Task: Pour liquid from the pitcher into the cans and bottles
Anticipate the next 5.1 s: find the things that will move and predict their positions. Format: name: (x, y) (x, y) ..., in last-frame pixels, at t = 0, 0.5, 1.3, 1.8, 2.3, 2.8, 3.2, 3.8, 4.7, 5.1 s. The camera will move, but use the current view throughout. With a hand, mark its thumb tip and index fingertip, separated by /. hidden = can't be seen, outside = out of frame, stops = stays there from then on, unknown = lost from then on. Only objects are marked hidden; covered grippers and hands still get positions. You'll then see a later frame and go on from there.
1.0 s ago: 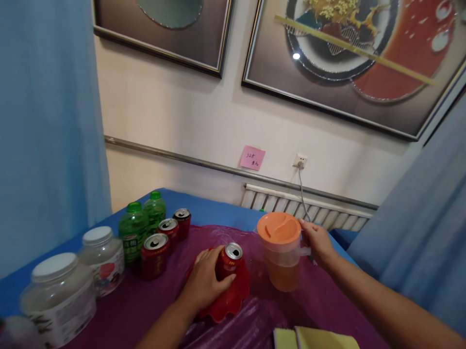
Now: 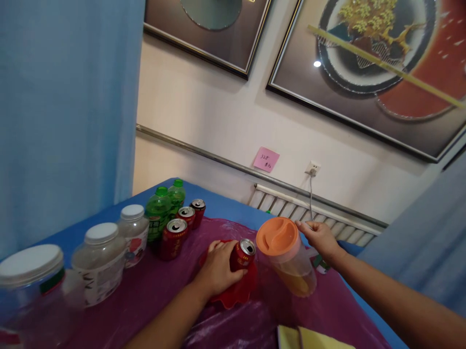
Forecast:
left hand: (243, 273)/(242, 245) (243, 274)/(242, 247) (243, 276)/(243, 250) (244, 277)/(243, 252) (245, 278)/(242, 252) (245, 279)/(242, 252) stops

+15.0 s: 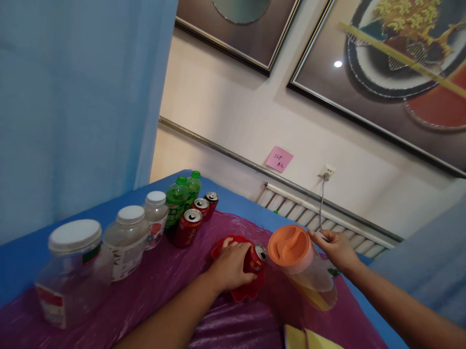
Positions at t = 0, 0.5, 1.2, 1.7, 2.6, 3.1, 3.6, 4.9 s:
clear pitcher with orange lid: (302, 267) (302, 267) (302, 268) (302, 268) (302, 269) (301, 269) (300, 270) (301, 253)
red drink can: (256, 259) (255, 259) (255, 260) (256, 260) (256, 259) (255, 259) (255, 260) (252, 241)
left hand: (256, 279)/(255, 253) (256, 279)/(255, 254) (256, 280)/(255, 254) (256, 280)/(255, 254) (256, 280)/(256, 255) (255, 279)/(255, 254) (256, 279)/(255, 253) (256, 252)/(252, 231)
right hand: (308, 232)/(327, 247) (309, 233)/(327, 249) (309, 233)/(326, 249) (309, 233)/(327, 250) (308, 233)/(326, 250) (308, 234)/(326, 250) (308, 236)/(326, 252) (334, 246)/(328, 260)

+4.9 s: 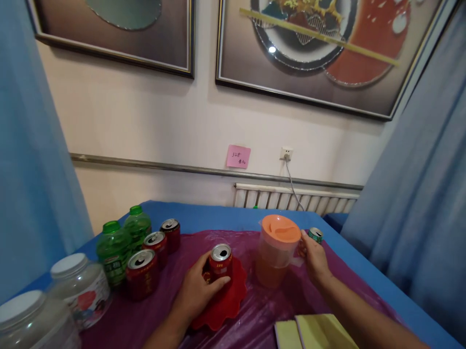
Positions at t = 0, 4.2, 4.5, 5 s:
clear pitcher with orange lid: (276, 251) (285, 250) stops
red drink can: (220, 264) (326, 254) stops
red drink can: (143, 273) (169, 267) (240, 288) (247, 276)
left hand: (224, 275)/(219, 251) (186, 264)/(170, 247) (258, 301)/(241, 259) (253, 288)/(247, 257)
right hand: (302, 231)/(302, 246) outside/(222, 330) (237, 324)/(252, 275) (281, 301)/(278, 274)

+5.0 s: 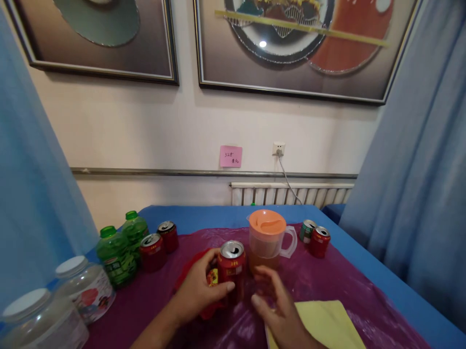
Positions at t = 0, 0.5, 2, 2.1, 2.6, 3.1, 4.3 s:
clear pitcher with orange lid: (267, 241) (263, 245) (255, 249) (255, 249) (253, 251) stops
red drink can: (232, 270) (213, 257) (215, 265) stops
left hand: (232, 282)/(231, 253) (214, 267)/(210, 246) (216, 281)/(213, 252) stops
right hand: (259, 292)/(260, 267) (286, 227)/(288, 241) (250, 214)/(268, 219) (250, 214)/(268, 219) (245, 216)/(263, 222) stops

